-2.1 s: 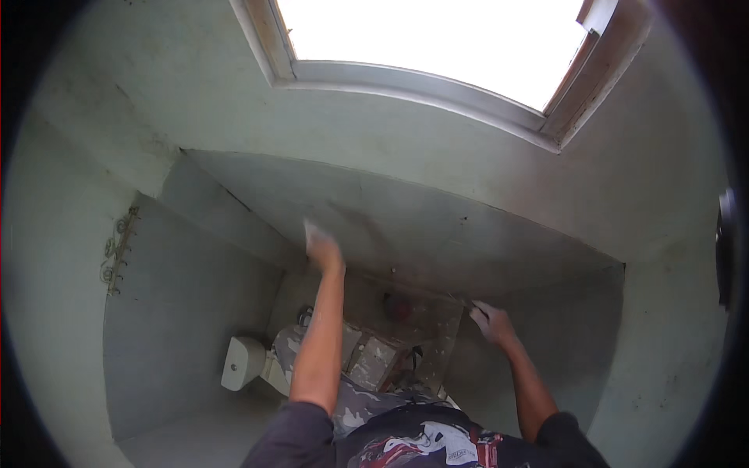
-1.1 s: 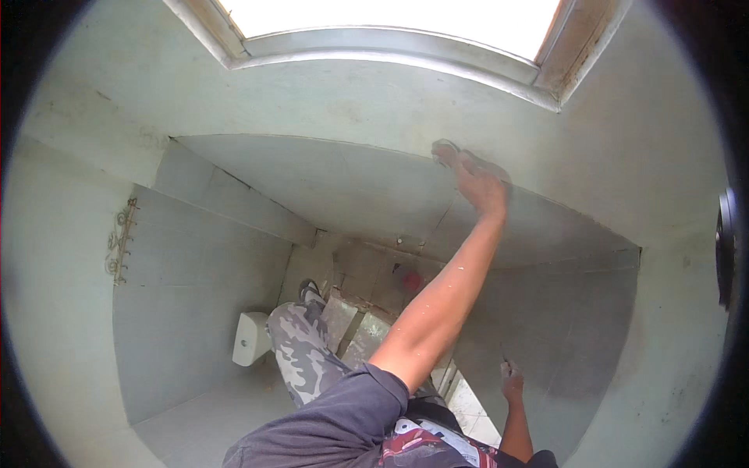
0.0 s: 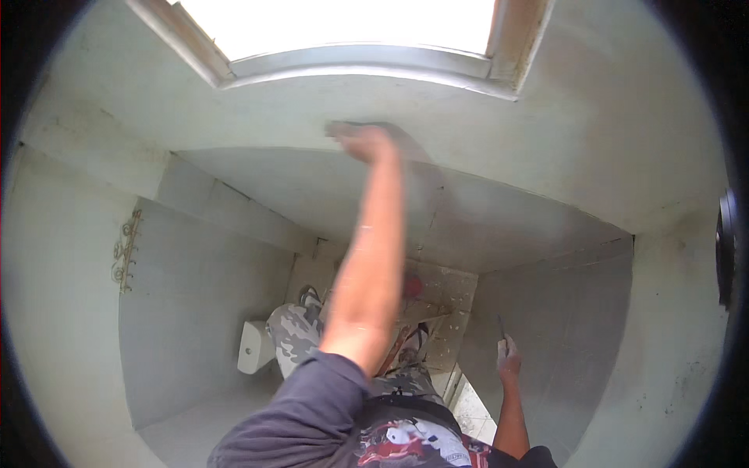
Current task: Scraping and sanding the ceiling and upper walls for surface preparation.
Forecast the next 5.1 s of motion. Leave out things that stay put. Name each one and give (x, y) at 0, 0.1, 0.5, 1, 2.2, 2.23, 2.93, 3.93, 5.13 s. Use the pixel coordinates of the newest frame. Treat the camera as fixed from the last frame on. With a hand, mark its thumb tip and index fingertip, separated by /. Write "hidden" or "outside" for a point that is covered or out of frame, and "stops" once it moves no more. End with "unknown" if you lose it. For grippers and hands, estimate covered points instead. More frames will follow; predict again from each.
metal scraper with yellow handle: (503, 332) (495, 314) (491, 178) (469, 171) (477, 169) (468, 166) (435, 159) (423, 151) (452, 172)
gray sandpaper sheet: (341, 129) (291, 120) (240, 117) (243, 115) (283, 120) (284, 121) (288, 124) (294, 125) (312, 136)
left hand: (345, 131)/(324, 127) (316, 125)/(299, 122) (255, 114)/(252, 112) (250, 116)/(260, 115) (290, 122)/(276, 116) (294, 122)/(279, 116) (300, 129)/(291, 123) (305, 132)/(293, 121) (331, 137)/(308, 128)
right hand: (497, 338)/(502, 331) (499, 323)/(504, 310) (503, 185)/(498, 197) (482, 181)/(480, 185) (481, 179)/(480, 183) (482, 179)/(481, 185) (450, 166)/(453, 168) (432, 161)/(431, 165) (462, 190)/(457, 191)

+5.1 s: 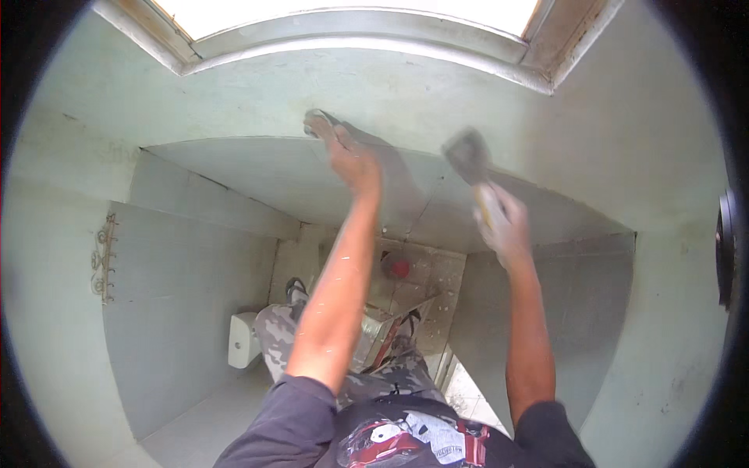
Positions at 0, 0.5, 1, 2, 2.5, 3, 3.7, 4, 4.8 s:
metal scraper with yellow handle: (474, 170) (555, 285) (540, 319) (527, 319) (514, 329) (463, 261) (398, 249) (404, 262) (241, 100)
gray sandpaper sheet: (322, 121) (357, 118) (329, 123) (327, 123) (362, 111) (445, 284) (423, 282) (417, 298) (523, 211)
left hand: (344, 123)/(316, 111) (389, 124)/(354, 115) (354, 119)/(317, 125) (338, 124)/(313, 122) (345, 108)/(312, 109) (432, 268)/(446, 265) (407, 267)/(421, 264) (408, 275)/(418, 276) (246, 108)/(277, 71)
right hand: (485, 190)/(477, 189) (560, 295)/(550, 300) (545, 328)/(537, 332) (530, 326)/(525, 327) (515, 333)/(509, 337) (466, 282)/(465, 273) (433, 289)/(437, 267) (439, 301)/(424, 283) (501, 200)/(529, 200)

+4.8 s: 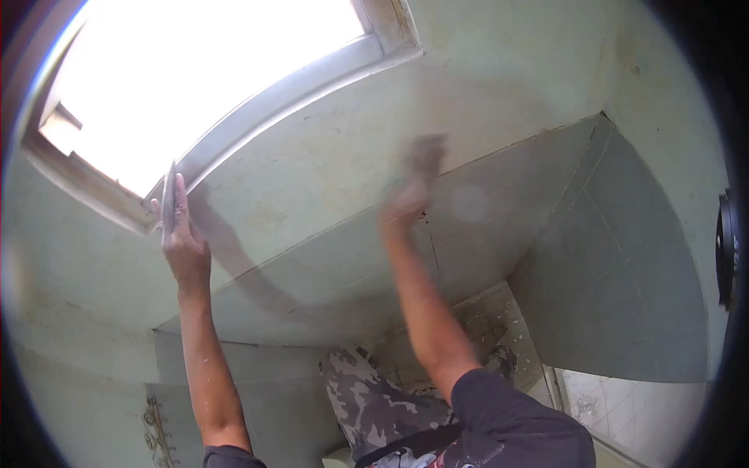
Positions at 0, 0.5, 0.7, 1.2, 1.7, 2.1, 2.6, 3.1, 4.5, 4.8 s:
metal scraper with yellow handle: (170, 208) (170, 207) (153, 235) (255, 381) (240, 375) (264, 397) (308, 443) (342, 396) (198, 350) (222, 350)
gray sandpaper sheet: (427, 154) (353, 176) (371, 174) (428, 138) (410, 113) (378, 105) (348, 114) (313, 104) (338, 128) (238, 196)
left hand: (177, 216)/(179, 178) (177, 219)/(183, 184) (169, 241)/(171, 208) (258, 386)/(242, 367) (238, 378)/(237, 368) (259, 399)/(264, 397) (308, 443)/(312, 441) (358, 399)/(355, 394) (200, 355)/(207, 358) (223, 356)/(229, 355)
right hand: (404, 164)/(423, 142) (338, 195)/(347, 169) (369, 192)/(360, 171) (379, 163)/(370, 142) (386, 143)/(387, 116) (353, 144)/(337, 120) (348, 131)/(350, 101) (331, 116)/(301, 95) (332, 148)/(314, 125) (263, 194)/(237, 180)

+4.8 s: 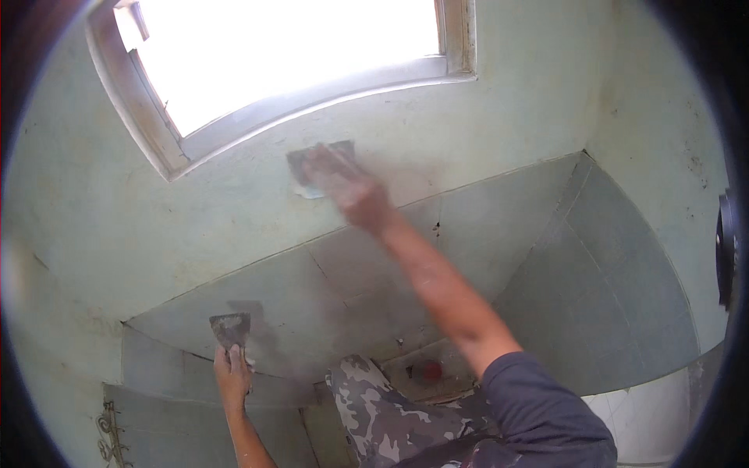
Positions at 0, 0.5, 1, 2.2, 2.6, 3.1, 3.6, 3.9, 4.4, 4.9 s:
metal scraper with yellow handle: (233, 339) (244, 292) (258, 175) (403, 129) (429, 137) (415, 182) (399, 185) (422, 178) (403, 184) (421, 174)
gray sandpaper sheet: (322, 166) (367, 146) (469, 105) (498, 116) (497, 116) (498, 114) (496, 113) (498, 113) (494, 113) (494, 108)
left hand: (234, 346)/(239, 347) (236, 302)/(242, 307) (248, 172)/(239, 186) (394, 128)/(377, 142) (420, 133)/(403, 146) (405, 182)/(391, 191) (401, 185)/(384, 196) (417, 178)/(400, 190) (399, 182)/(382, 194) (414, 175)/(399, 184)
right hand: (347, 172)/(329, 149) (376, 165)/(359, 142) (460, 118)/(467, 99) (497, 135)/(501, 111) (497, 135)/(501, 111) (495, 133)/(501, 110) (496, 139)/(497, 111) (498, 137)/(500, 110) (493, 135)/(496, 110) (491, 133)/(496, 105)

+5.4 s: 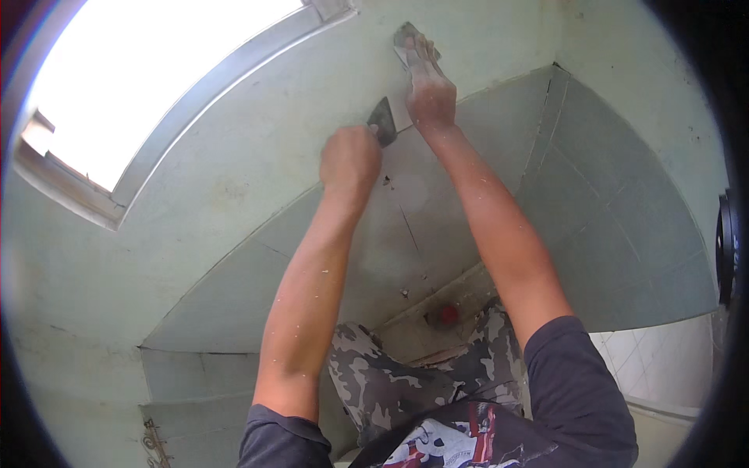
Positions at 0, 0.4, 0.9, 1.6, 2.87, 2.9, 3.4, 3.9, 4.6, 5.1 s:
metal scraper with yellow handle: (378, 126) (247, 204) (231, 217) (232, 213) (241, 204) (243, 204) (233, 213) (234, 213) (184, 297) (203, 346)
gray sandpaper sheet: (412, 43) (423, 79) (349, 127) (431, 100) (445, 103) (428, 111) (346, 159) (283, 214) (289, 156) (267, 113)
left hand: (373, 128)/(362, 141) (239, 203)/(234, 220) (221, 218)/(216, 235) (221, 214)/(214, 231) (227, 210)/(220, 229) (232, 206)/(224, 225) (222, 212)/(216, 232) (226, 218)/(221, 238) (178, 301)/(183, 315) (199, 351)/(213, 361)
right hand: (419, 70)/(411, 38) (412, 103)/(423, 76) (351, 150)/(350, 122) (411, 123)/(416, 98) (411, 139)/(422, 119) (410, 142)/(423, 124) (347, 180)/(350, 155) (297, 226)/(282, 212) (296, 171)/(276, 156) (280, 127)/(257, 105)

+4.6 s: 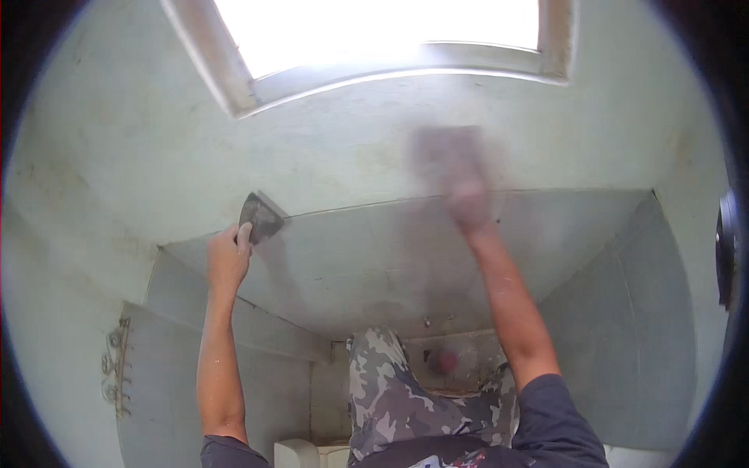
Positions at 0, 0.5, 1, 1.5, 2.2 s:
metal scraper with yellow handle: (258, 222) (243, 279) (259, 364) (277, 378) (171, 124)
gray sandpaper sheet: (446, 154) (460, 109) (411, 188) (421, 95) (504, 13)
left hand: (250, 222)/(245, 238) (237, 281)/(244, 298) (254, 363)/(260, 373) (268, 377)/(278, 384) (157, 141)/(176, 166)
right hand: (444, 171)/(435, 147) (462, 128)/(458, 98) (428, 198)/(398, 191) (429, 119)/(410, 92) (524, 35)/(505, 13)

